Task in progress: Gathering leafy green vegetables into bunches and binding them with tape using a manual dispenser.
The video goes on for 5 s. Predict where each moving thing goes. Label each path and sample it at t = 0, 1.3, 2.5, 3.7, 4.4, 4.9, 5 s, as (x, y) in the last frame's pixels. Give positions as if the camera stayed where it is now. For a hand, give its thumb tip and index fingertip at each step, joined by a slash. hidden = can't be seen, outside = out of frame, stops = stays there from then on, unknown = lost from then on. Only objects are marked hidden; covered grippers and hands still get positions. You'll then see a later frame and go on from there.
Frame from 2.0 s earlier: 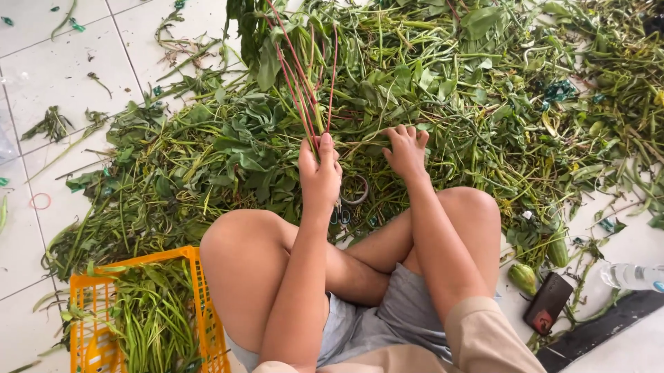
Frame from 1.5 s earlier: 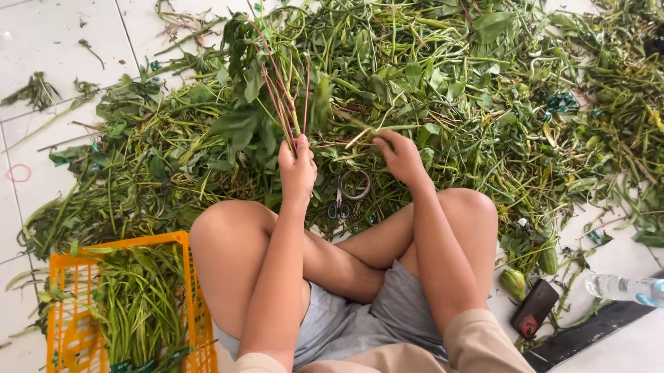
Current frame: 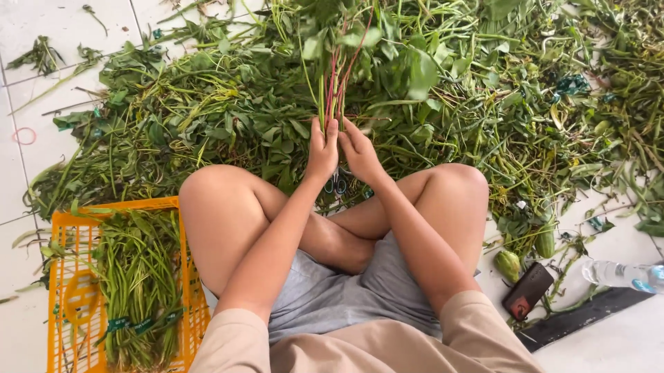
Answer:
bunch of red-stemmed leafy greens: (334, 60) (314, 74) (305, 81) (315, 76) (318, 75) stops
roll of green tape: hidden (352, 160) (334, 147) (338, 138) (337, 137) (335, 143) (336, 144)
left hand: (334, 117)/(335, 122) (326, 123)/(320, 129) (330, 129)/(320, 136) (341, 132)/(326, 136) (338, 133)/(324, 135) (342, 132)/(330, 135) (342, 128)/(330, 133)
right hand: (341, 135)/(337, 114) (342, 176)/(350, 173) (341, 163)/(345, 169) (339, 160)/(346, 154) (342, 156)/(342, 153) (339, 166)/(343, 165) (340, 167)/(344, 164)

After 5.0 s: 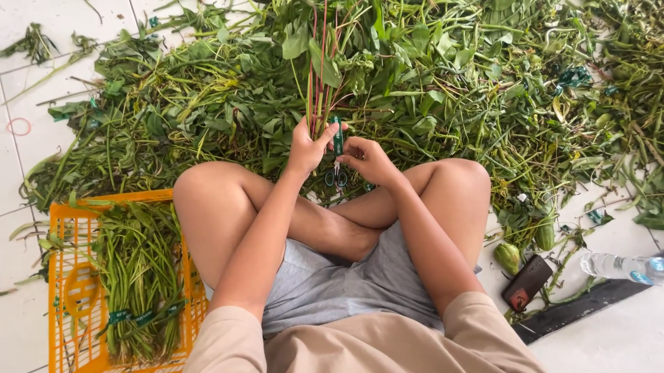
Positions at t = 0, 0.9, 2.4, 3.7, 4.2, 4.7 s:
right hand: (340, 158)/(345, 156) (343, 151)/(344, 149) (344, 149)/(343, 145) (343, 140)/(341, 143) (345, 143)/(343, 154) (344, 146)/(342, 153)

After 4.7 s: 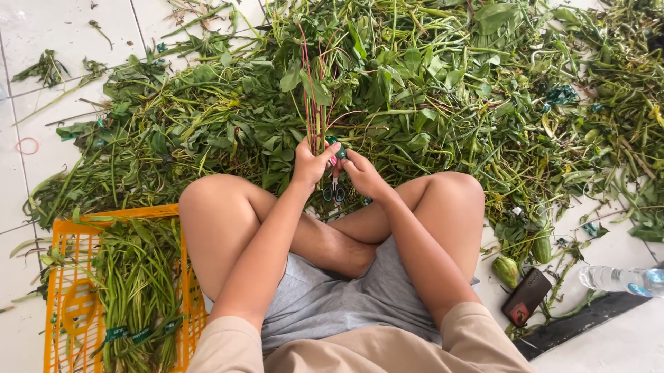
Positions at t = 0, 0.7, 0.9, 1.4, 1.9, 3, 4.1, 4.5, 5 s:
bunch of red-stemmed leafy greens: (314, 91) (313, 90) (314, 93) (311, 96) (310, 102) (312, 105) (305, 105) stops
left hand: (341, 142)/(327, 146) (342, 142)/(328, 146) (341, 142)/(328, 147) (338, 143)/(325, 148) (335, 152)/(325, 157) (336, 159)/(327, 160) (330, 155)/(320, 157) stops

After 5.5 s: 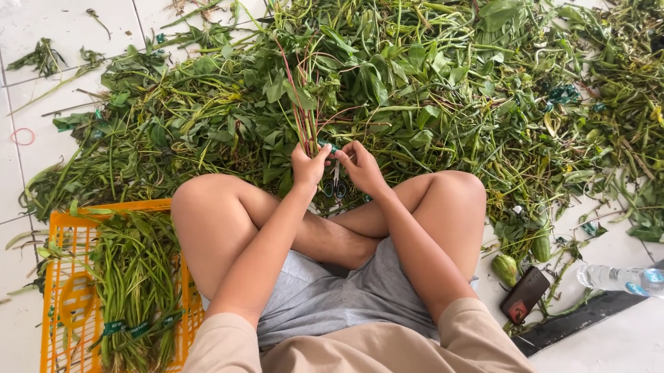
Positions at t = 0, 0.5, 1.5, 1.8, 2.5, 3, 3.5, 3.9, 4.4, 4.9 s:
bunch of red-stemmed leafy greens: (302, 98) (307, 102) (303, 98) (301, 97) (292, 103) (287, 103) (290, 104) (294, 104) (293, 104) (285, 102)
right hand: (337, 153)/(342, 156) (340, 159)/(342, 160) (350, 150)/(350, 152) (351, 149)/(354, 151) (355, 144)/(359, 145) (354, 143)/(354, 146) (355, 138)/(351, 148) (341, 147)/(351, 148) (346, 146)/(353, 149) (361, 137)/(363, 143)

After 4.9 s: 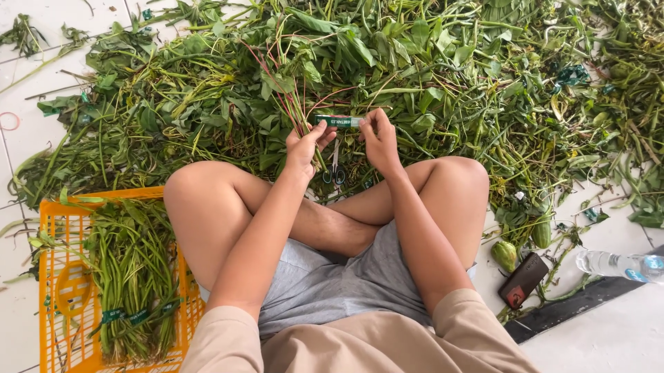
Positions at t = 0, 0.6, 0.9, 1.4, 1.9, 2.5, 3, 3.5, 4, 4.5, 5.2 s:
bunch of red-stemmed leafy greens: (283, 84) (286, 84) (290, 84) (312, 67) (356, 83) (368, 91) (368, 93) (372, 87) (393, 93) (394, 99) (387, 104)
roll of green tape: (332, 122) (329, 122) (334, 123) (339, 148) (335, 155) hidden hidden (341, 158) (350, 167) (334, 147) (313, 119)
left hand: (321, 121)/(309, 128) (323, 122)/(311, 128) (327, 122)/(316, 131) (332, 132)/(310, 124) (327, 159)/(326, 141) (340, 150)/(332, 139) (333, 146)/(330, 137) (335, 142)/(325, 133) (348, 149)/(341, 138) (345, 149)/(332, 140) (339, 146)/(323, 166)
right hand: (363, 121)/(365, 127) (367, 121)/(369, 126) (374, 118)/(375, 124) (352, 140)/(356, 144) (335, 148)/(340, 150) (334, 144)/(338, 145) (347, 138)/(338, 139) (353, 115)/(347, 119) (327, 139)/(346, 141) (327, 138)/(330, 132) (304, 96)/(315, 91)

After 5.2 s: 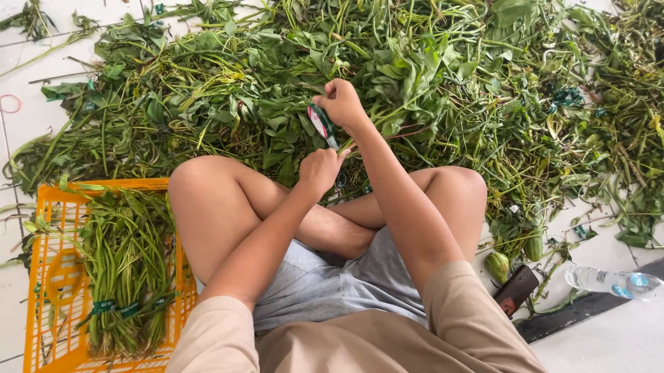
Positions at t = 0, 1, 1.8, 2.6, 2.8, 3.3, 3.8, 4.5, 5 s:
bunch of red-stemmed leafy greens: (396, 112) (371, 97) (354, 95) (349, 91) (350, 86) (343, 76) stops
roll of green tape: (321, 122) (360, 160) (346, 148) (344, 148) (349, 145) (352, 149) (359, 132) (361, 138) (362, 138)
black-handled scissors: (349, 182) (349, 182) (349, 182) (344, 174) (361, 184) (387, 190) (371, 192) (368, 188) (364, 183)
left hand: (346, 150)/(328, 169) (338, 131)/(336, 142) (331, 132)/(334, 148) (351, 147)/(335, 145) (349, 141)/(332, 141) (331, 126)/(332, 136) stops
right hand: (313, 98)/(325, 94) (370, 148)/(361, 153) (365, 142)/(365, 149) (332, 180)/(349, 184) (359, 184)/(369, 192) (368, 178)/(371, 194) (356, 165)/(349, 197) (355, 160)/(345, 191) (349, 158)/(341, 186)

